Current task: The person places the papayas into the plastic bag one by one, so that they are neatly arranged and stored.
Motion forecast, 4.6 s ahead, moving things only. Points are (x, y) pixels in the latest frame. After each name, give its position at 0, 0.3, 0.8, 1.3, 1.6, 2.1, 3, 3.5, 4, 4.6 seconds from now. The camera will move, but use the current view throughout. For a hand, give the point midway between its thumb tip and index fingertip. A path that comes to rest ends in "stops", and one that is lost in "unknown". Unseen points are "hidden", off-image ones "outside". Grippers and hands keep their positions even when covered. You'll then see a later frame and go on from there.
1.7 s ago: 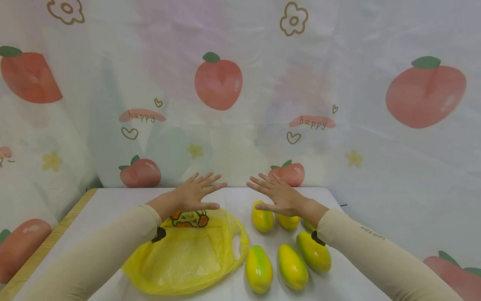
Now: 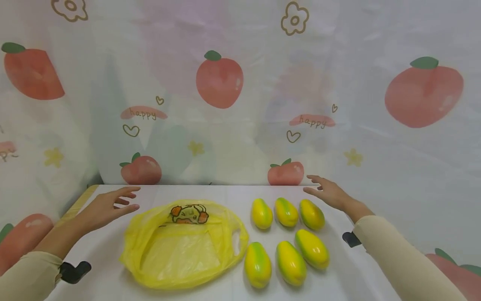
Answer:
left hand: (149, 197) (144, 206) (146, 216) stops
right hand: (314, 182) (319, 186) (323, 197) (323, 202) (323, 203) (322, 205) (321, 208) (320, 209) (319, 209) (322, 205)

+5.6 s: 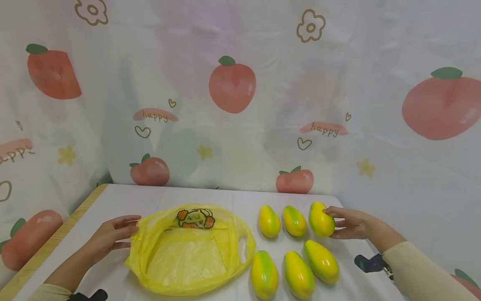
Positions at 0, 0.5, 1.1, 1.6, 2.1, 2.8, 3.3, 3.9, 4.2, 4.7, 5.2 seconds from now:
yellow-green papaya: (322, 220) (317, 218) (309, 221) (300, 223) (292, 226) (277, 228) (269, 230) (256, 232) (250, 233) (240, 235) (229, 237)
right hand: (335, 214) (330, 213) (322, 215) (314, 216) (305, 219) (292, 220) (283, 221) (271, 223) (264, 224) (253, 227) (243, 229)

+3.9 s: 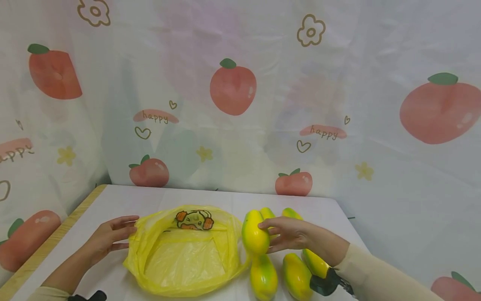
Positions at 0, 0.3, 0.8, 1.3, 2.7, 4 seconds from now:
yellow-green papaya: (256, 234) (249, 235) (239, 237) (228, 239) (202, 250) (182, 259)
right hand: (270, 225) (263, 226) (252, 229) (242, 231) (215, 242) (195, 252)

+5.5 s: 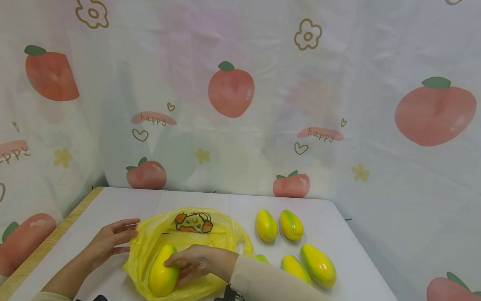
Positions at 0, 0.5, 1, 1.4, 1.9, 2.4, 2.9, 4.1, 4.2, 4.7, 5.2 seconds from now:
right hand: (179, 264) (178, 264) (203, 232) (267, 190) (302, 197) (304, 211) (305, 218) (303, 218) (303, 217) (305, 214) (304, 213)

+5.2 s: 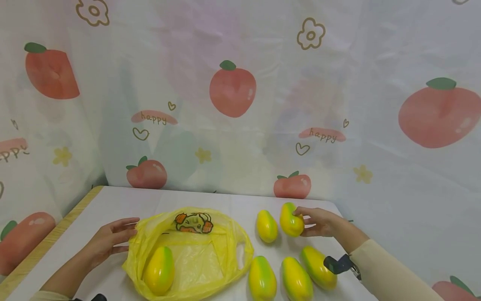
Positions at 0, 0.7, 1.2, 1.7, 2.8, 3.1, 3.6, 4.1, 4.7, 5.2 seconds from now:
yellow-green papaya: (292, 220) (283, 228) (275, 233) (262, 242) (237, 250) (227, 254) (216, 261) (206, 266) (193, 272) (186, 273)
right hand: (305, 215) (295, 222) (287, 227) (275, 234) (252, 243) (244, 246) (232, 253) (221, 256) (209, 262) (200, 265)

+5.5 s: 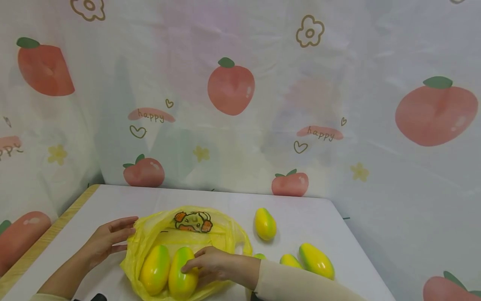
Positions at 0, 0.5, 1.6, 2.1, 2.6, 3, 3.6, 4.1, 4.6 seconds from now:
right hand: (198, 265) (197, 266) (271, 201) (281, 209) (278, 217) (277, 218) stops

